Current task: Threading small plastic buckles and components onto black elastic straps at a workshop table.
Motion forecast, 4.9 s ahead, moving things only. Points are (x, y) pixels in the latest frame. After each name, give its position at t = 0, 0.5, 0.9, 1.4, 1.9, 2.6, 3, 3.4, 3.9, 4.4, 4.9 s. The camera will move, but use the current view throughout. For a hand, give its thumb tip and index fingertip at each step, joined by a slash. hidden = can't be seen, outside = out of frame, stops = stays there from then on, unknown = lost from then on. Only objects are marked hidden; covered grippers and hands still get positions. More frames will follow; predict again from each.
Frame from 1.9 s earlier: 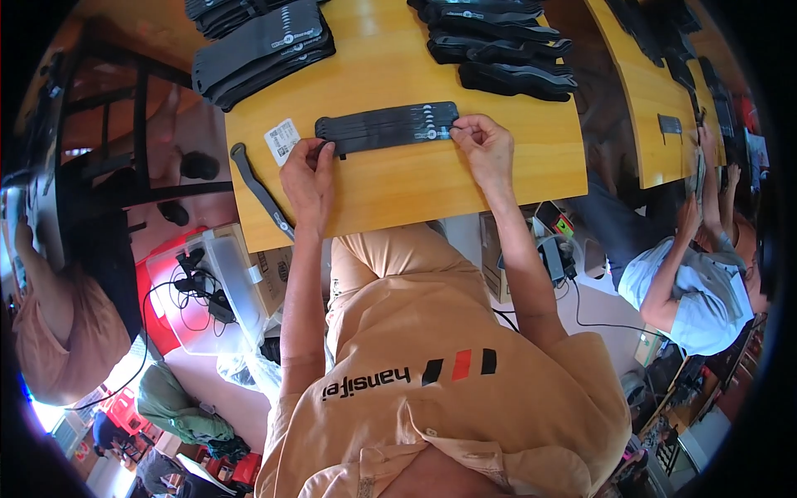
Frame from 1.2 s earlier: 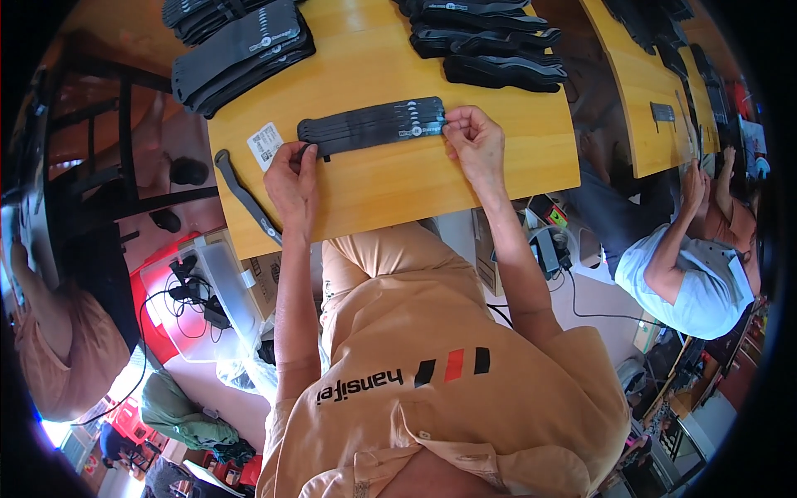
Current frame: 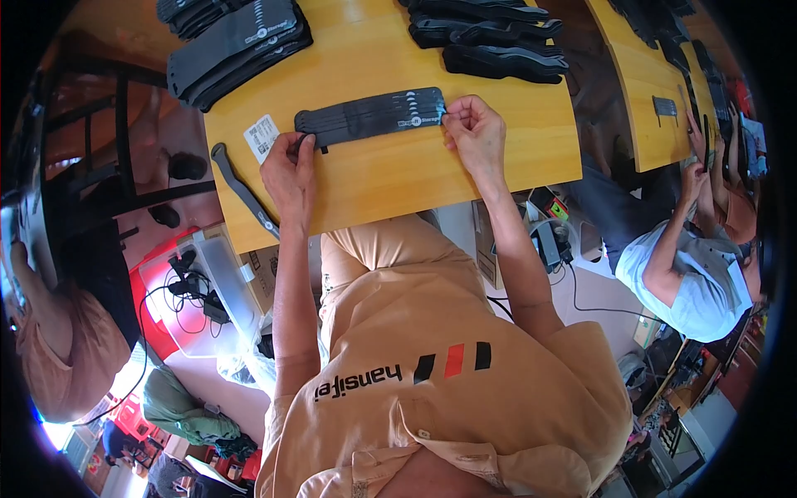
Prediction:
left hand: (309, 138)/(302, 138) (310, 136)/(303, 138) (309, 134)/(301, 139) (311, 132)/(302, 137) (309, 128)/(295, 135) (393, 145)/(357, 100) (344, 157)/(296, 128) (229, 303)/(245, 272) outside outside outside
right hand: (446, 118)/(448, 113) (447, 117)/(449, 114) (448, 118)/(448, 115) (450, 116)/(449, 113) (450, 112)/(450, 108) (393, 138)/(401, 92) (447, 131)/(457, 101) (317, 224)/(310, 184) (282, 221)/(271, 188) (284, 216)/(279, 189) (294, 210)/(295, 195)

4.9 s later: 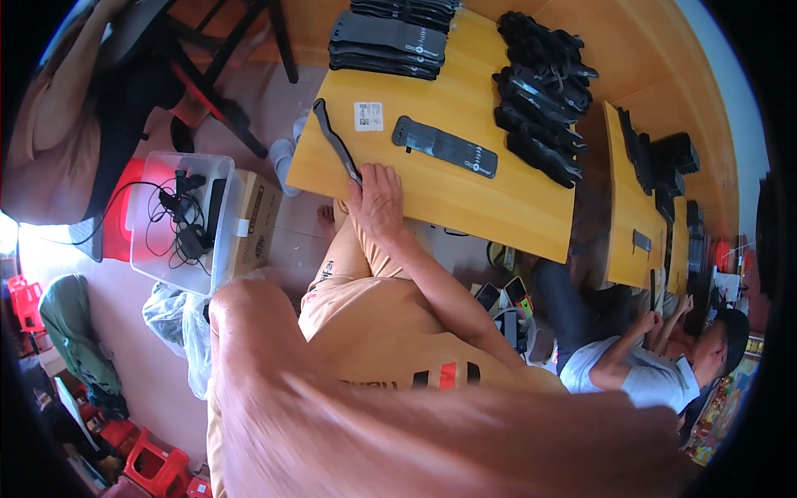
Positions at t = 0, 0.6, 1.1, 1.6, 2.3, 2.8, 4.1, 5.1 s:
black strap with white logo: (336, 143) (336, 166) (340, 161) (344, 161) (344, 163) (346, 162) (353, 164) (360, 160)
left hand: (368, 326)/(471, 275) (356, 193)/(371, 197) (360, 186)/(374, 187) (381, 211)/(379, 197) (385, 211)/(381, 201) (386, 209)/(380, 199) (380, 213)/(377, 227) (378, 211)/(372, 222)
right hand: (351, 183)/(362, 172) (373, 206)/(362, 208) (391, 222)/(390, 208) (396, 223)/(392, 215) (392, 226)/(393, 218) (399, 222)/(397, 215) (387, 218)/(387, 214) (387, 211)/(388, 205)

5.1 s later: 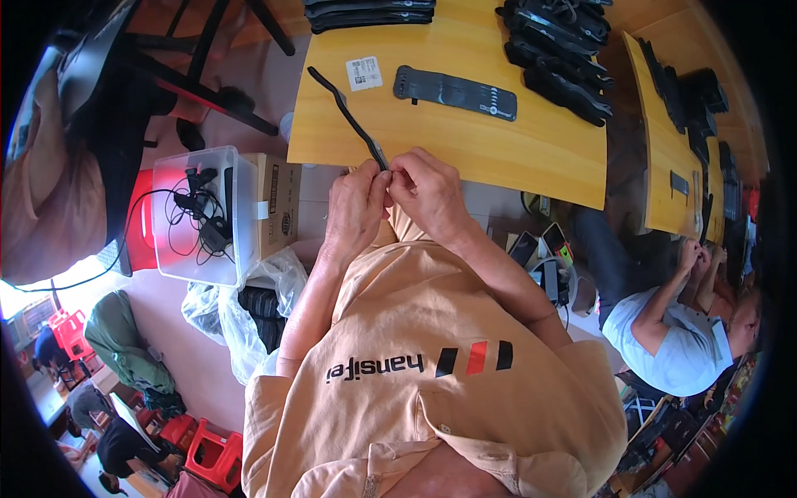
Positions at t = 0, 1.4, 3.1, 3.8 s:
black strap with white logo: (354, 123) (367, 162) (390, 178) (401, 161)
left hand: (387, 174)/(383, 186) (376, 198)/(366, 231) (368, 165)/(376, 210) (317, 163)/(310, 206)
right hand: (397, 173)/(397, 166) (387, 208)/(403, 232) (409, 158)/(417, 196) (489, 129)/(504, 162)

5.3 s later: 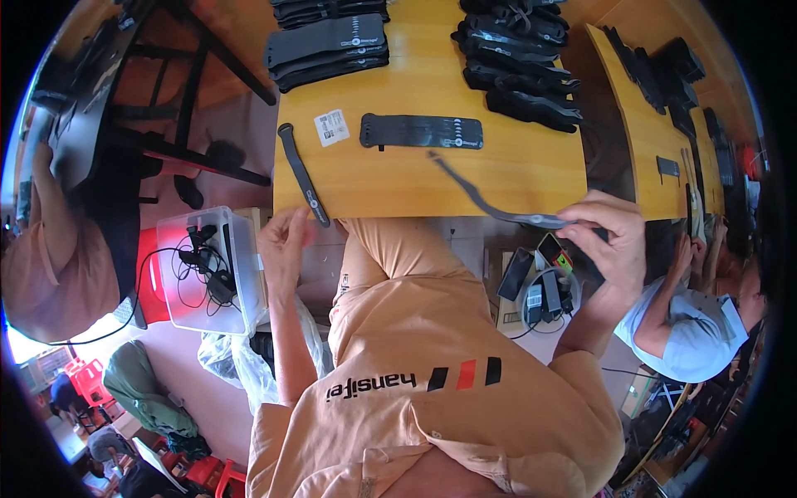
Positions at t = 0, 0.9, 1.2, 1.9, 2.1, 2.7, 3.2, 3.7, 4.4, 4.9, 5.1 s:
black strap with white logo: (501, 214) (420, 161) (419, 151) (419, 148) stops
left hand: (305, 210)/(308, 211) (371, 161)/(371, 163) (369, 151)/(362, 153) (372, 148)/(359, 149) (371, 148)/(358, 149) (371, 148)/(356, 149) (371, 147)/(355, 148) (372, 146)/(356, 148) (370, 144)/(354, 151) (365, 140)/(352, 143) (349, 141)/(339, 140)
right hand: (567, 226)/(566, 213) (480, 164)/(479, 160) (474, 153)/(476, 149) (481, 154)/(480, 146) (481, 154)/(483, 146) (481, 152)/(482, 148) stops

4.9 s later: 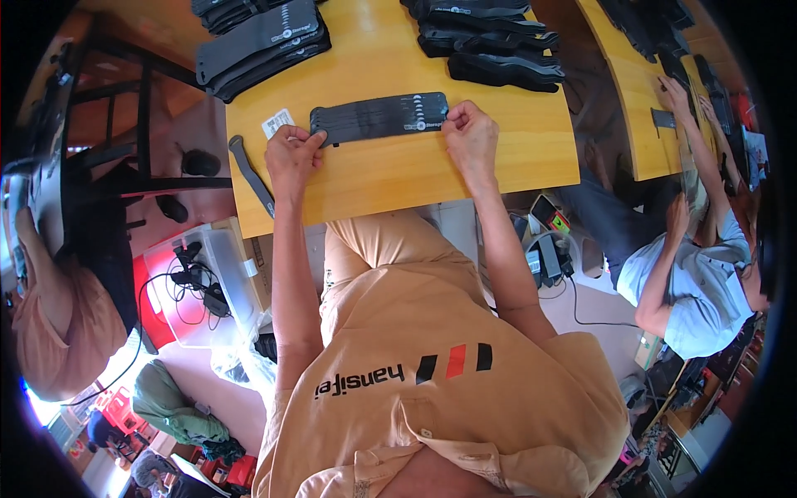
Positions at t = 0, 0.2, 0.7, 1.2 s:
left hand: (322, 133)/(309, 139) (304, 138)/(294, 139) (361, 158)/(329, 121) (370, 160)/(336, 121)
right hand: (449, 123)/(451, 121) (450, 121)/(451, 119) (402, 148)/(411, 116) (412, 156)/(446, 119)

